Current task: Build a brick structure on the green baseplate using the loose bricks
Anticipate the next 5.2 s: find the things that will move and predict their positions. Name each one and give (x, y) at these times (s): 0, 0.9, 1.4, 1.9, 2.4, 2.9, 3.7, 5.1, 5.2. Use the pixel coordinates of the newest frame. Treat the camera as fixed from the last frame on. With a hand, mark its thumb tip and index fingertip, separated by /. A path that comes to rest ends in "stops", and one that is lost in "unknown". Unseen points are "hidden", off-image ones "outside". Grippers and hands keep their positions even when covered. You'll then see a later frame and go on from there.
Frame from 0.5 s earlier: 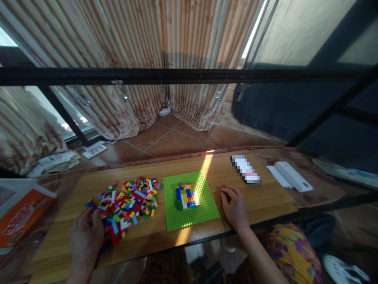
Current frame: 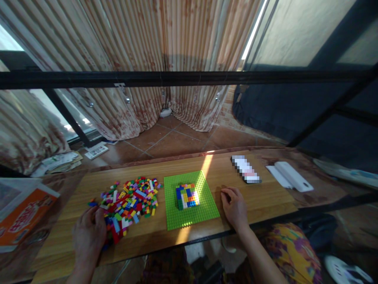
right hand: (223, 193)/(221, 191) (223, 193)/(221, 191) (223, 193)/(220, 192) (223, 193)/(221, 192) (222, 193)/(221, 192) (223, 193)/(221, 192) (222, 193)/(221, 192) (157, 235)/(151, 236) (157, 235)/(151, 236)

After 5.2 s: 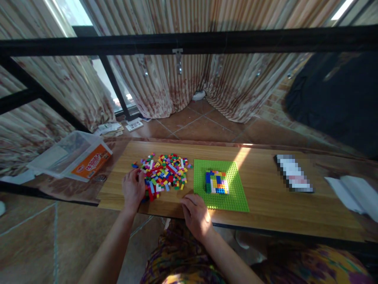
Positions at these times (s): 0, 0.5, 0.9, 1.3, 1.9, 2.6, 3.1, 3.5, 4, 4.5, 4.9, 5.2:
small white brick: hidden hidden hidden hidden hidden hidden (192, 186) (193, 191) (190, 191) (187, 191) stops
small green brick: hidden hidden hidden hidden hidden hidden hidden hidden (189, 193) (182, 192) (179, 197) (179, 197)
right hand: (184, 205)/(179, 204) (184, 206)/(178, 205) (182, 198)/(177, 195) (168, 182)/(167, 176) (170, 183)/(168, 181) (184, 180)/(177, 179) (195, 185)/(193, 182) (192, 194)/(192, 185) (188, 196)/(188, 194) (182, 195)/(181, 192) (184, 194)/(182, 194) (185, 195)/(184, 195)

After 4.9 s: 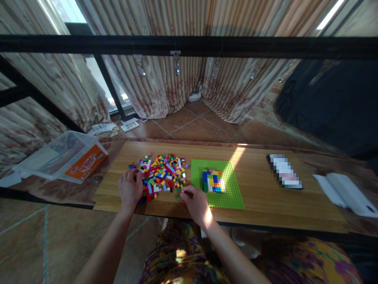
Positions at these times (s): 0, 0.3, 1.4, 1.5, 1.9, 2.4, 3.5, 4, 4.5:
small white brick: (182, 190) (183, 190) (182, 189) (182, 189) (184, 191) (215, 180) (214, 169) stops
right hand: (182, 193)/(180, 194) (183, 194)/(182, 194) (182, 190)/(179, 190) (182, 191)/(179, 190) (185, 195)/(184, 193) (218, 185)/(214, 181) (219, 171)/(212, 170) (218, 170)/(215, 168) (216, 169)/(214, 168)

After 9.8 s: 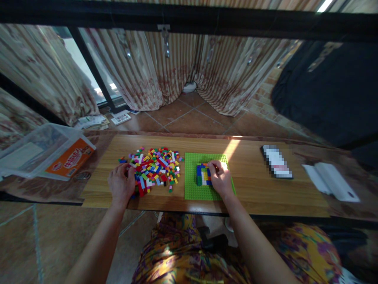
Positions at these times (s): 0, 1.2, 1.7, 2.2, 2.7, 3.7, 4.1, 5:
small green brick: (170, 190) (170, 190) (170, 192) (180, 184) (216, 166) (212, 165) stops
right hand: (211, 165)/(208, 167) (213, 167)/(209, 164) (170, 195)/(167, 192) (182, 185)/(179, 187) (217, 166)/(216, 166) (214, 166)/(211, 166) (214, 166)/(211, 167) (213, 163)/(212, 171)

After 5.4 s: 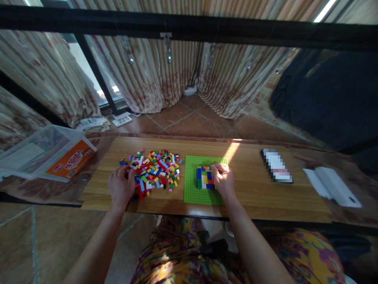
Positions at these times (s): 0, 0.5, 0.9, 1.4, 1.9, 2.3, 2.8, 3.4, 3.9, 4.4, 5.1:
small red brick: hidden hidden hidden hidden hidden hidden hidden (161, 181) (199, 176) (209, 171) (208, 171)
right hand: (212, 166)/(211, 172) (214, 166)/(212, 176) (214, 167)/(213, 175) (214, 167)/(211, 173) (211, 168)/(209, 171) (212, 168)/(210, 169) (174, 191)/(172, 190) (164, 184)/(161, 179) (200, 180)/(200, 174) (208, 173)/(213, 174) (211, 165)/(213, 165)

